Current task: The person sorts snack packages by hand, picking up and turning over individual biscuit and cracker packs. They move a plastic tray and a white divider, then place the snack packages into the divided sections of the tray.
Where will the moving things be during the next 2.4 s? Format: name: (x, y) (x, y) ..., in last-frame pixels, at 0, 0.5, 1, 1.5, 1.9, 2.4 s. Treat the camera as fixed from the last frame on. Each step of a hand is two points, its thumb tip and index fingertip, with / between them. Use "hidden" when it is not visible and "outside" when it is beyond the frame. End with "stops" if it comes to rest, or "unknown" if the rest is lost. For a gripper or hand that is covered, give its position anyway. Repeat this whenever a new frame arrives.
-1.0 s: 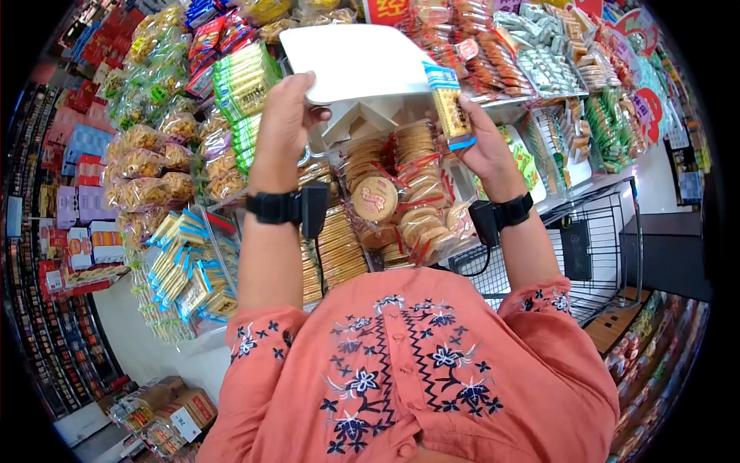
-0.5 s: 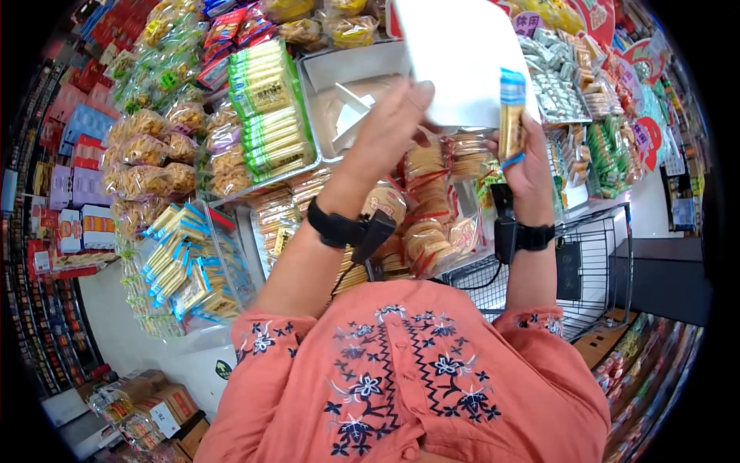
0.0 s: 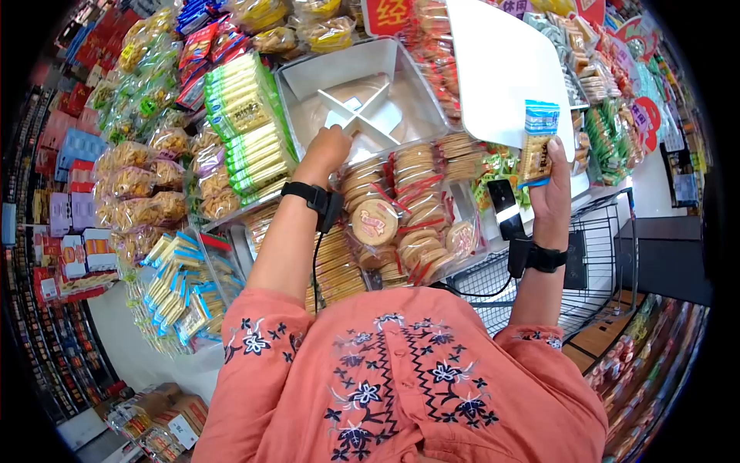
white plastic panel: (506, 72) (492, 77) (488, 77) (486, 79) (481, 78) (473, 74)
blue-ended cracker pack: (538, 144) (525, 143) (522, 142) (521, 143) (519, 142) (515, 139)
right hand: (554, 143)/(544, 130) (541, 140)/(532, 130) (537, 140)/(528, 129) (537, 140)/(527, 130) (532, 141)/(524, 133) (528, 139)/(519, 130)

